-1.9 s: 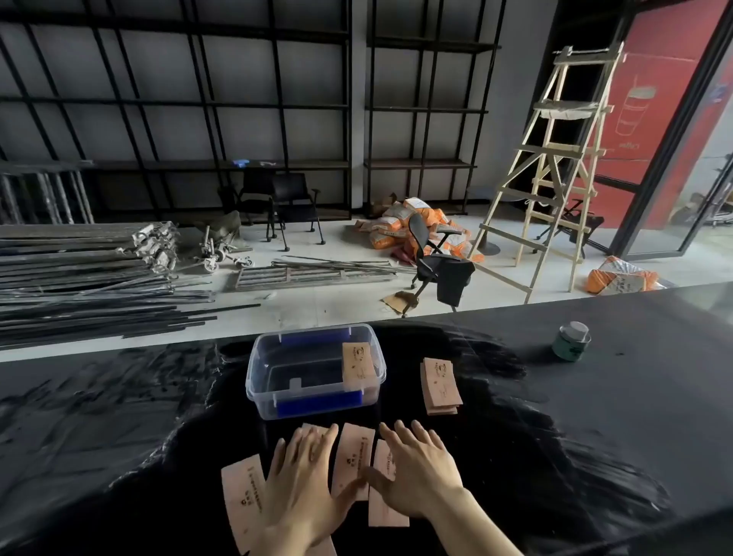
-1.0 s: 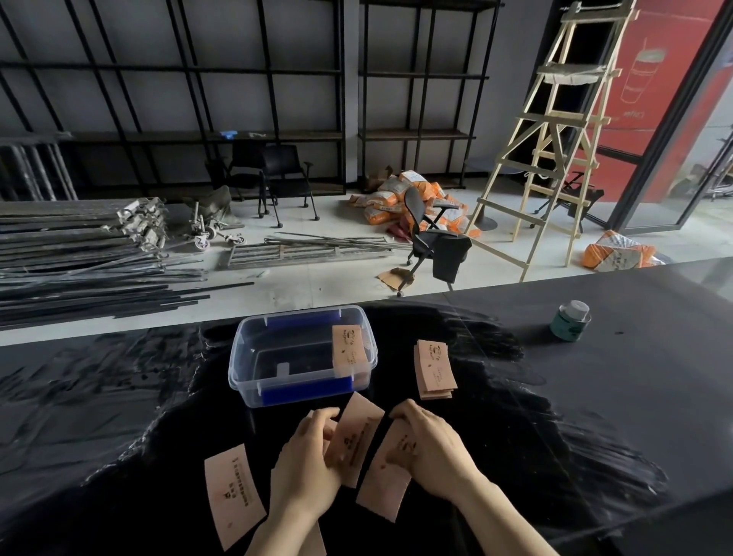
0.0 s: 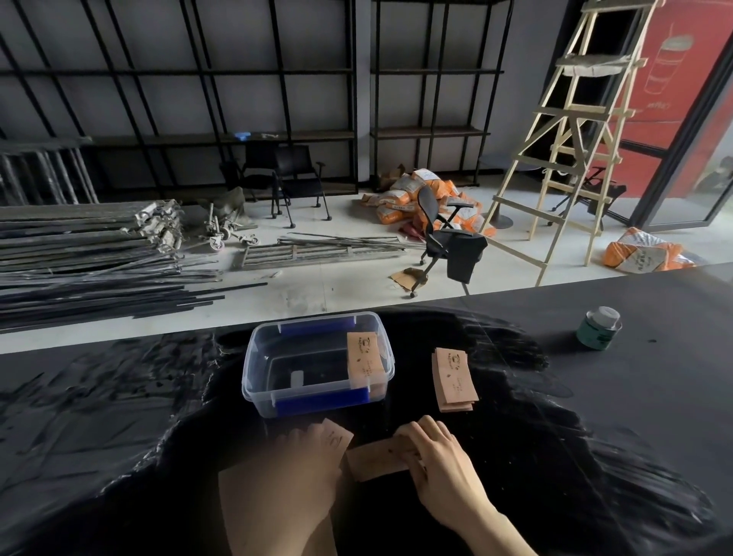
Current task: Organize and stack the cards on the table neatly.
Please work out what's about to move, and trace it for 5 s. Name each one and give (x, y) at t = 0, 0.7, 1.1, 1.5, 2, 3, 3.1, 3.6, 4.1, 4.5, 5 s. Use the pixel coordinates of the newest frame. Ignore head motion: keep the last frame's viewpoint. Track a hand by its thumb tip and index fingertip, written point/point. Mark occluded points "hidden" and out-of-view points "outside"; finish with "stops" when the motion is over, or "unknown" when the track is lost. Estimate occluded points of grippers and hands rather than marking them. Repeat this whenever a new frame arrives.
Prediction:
brown printed card: (384, 457) (387, 446) (385, 445) (380, 436) (383, 447) (313, 464) (309, 466) (304, 464) (318, 457) (388, 412) (458, 363)
brown printed card: (324, 449) (376, 433) hidden hidden hidden hidden hidden hidden hidden hidden hidden
brown printed card: (315, 534) (315, 534) (315, 534) (313, 526) (320, 465) hidden hidden hidden hidden hidden hidden
brown printed card: (245, 508) (245, 508) (245, 508) (245, 508) (245, 508) (254, 507) (256, 509) (300, 448) hidden hidden hidden
left hand: (343, 466)/(326, 420) (359, 428)/(384, 414) (351, 432)/(374, 409) (348, 487)/(293, 423) (319, 467)/(330, 420) (276, 486)/(217, 465) (278, 497)/(216, 474) (268, 463)/(292, 425) (318, 465)/(314, 439) (389, 415)/(378, 400) (458, 366)/(438, 360)
right hand: (409, 457)/(392, 436) (414, 449)/(406, 431) (411, 442)/(399, 430) (404, 441)/(402, 420) (406, 441)/(404, 427) (343, 455)/(333, 436) (339, 458)/(332, 439) (331, 462)/(325, 433) (332, 466)/(328, 426) (396, 418)/(403, 400) (464, 363)/(468, 358)

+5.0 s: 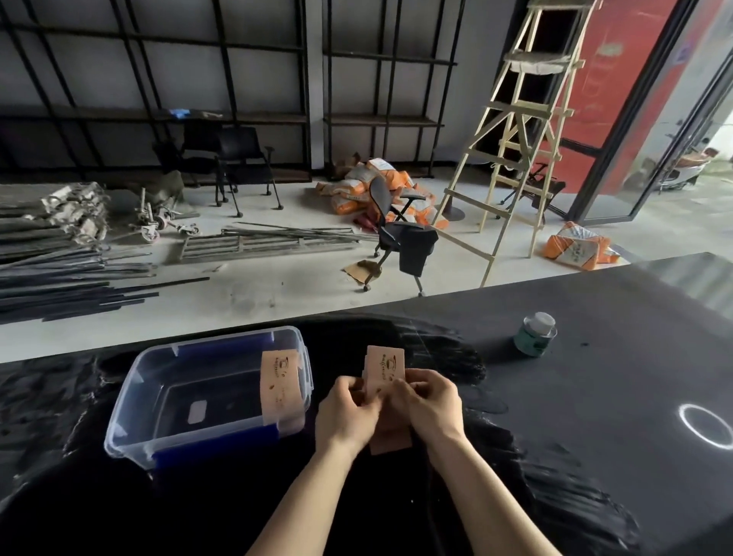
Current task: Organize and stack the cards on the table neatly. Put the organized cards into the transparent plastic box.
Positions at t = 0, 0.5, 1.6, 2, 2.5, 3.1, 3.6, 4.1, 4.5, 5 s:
stack of brown cards: (391, 426) (386, 414) (218, 482) (190, 500) (204, 495) (214, 486) (192, 513) (195, 522) (201, 515) (201, 512)
left hand: (385, 391)/(364, 382) (375, 383)/(347, 388) (222, 506)/(221, 462) (178, 483)/(188, 462) (178, 467)/(196, 462) (178, 474)/(205, 470) (189, 546)/(191, 486) (178, 490)/(189, 476) (154, 491)/(177, 479) (157, 488)/(179, 471)
right hand: (393, 385)/(398, 379) (392, 379)/(405, 388) (253, 494)/(234, 451) (230, 482)/(219, 451) (265, 449)/(205, 464) (284, 434)/(227, 452) (296, 427)/(252, 452) (251, 462)/(239, 486) (252, 464)/(240, 491) (254, 459)/(241, 485)

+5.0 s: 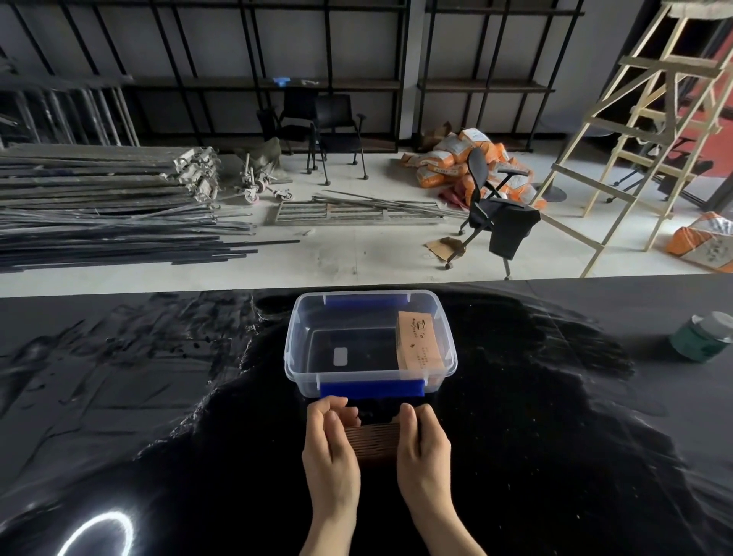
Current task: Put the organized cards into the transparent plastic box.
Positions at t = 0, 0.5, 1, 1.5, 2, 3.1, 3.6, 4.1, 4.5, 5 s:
stack of brown cards: (372, 443) (376, 444) (382, 435) (373, 405) (367, 385) (375, 374) (385, 383) (388, 384) stops
left hand: (330, 414)/(348, 404) (382, 467)/(398, 408) (376, 451)/(391, 406) (385, 412)/(366, 393) (367, 389)/(363, 377) (377, 370)/(354, 368) (388, 386)/(352, 370) (401, 374)/(378, 363) (407, 386)/(382, 366) (401, 383)/(377, 370)
right hand: (406, 407)/(396, 428) (406, 409)/(398, 431) (401, 398)/(397, 407) (383, 413)/(390, 378) (394, 377)/(400, 350) (487, 388)/(493, 355) (468, 400)/(484, 365) (469, 400)/(484, 368) stops

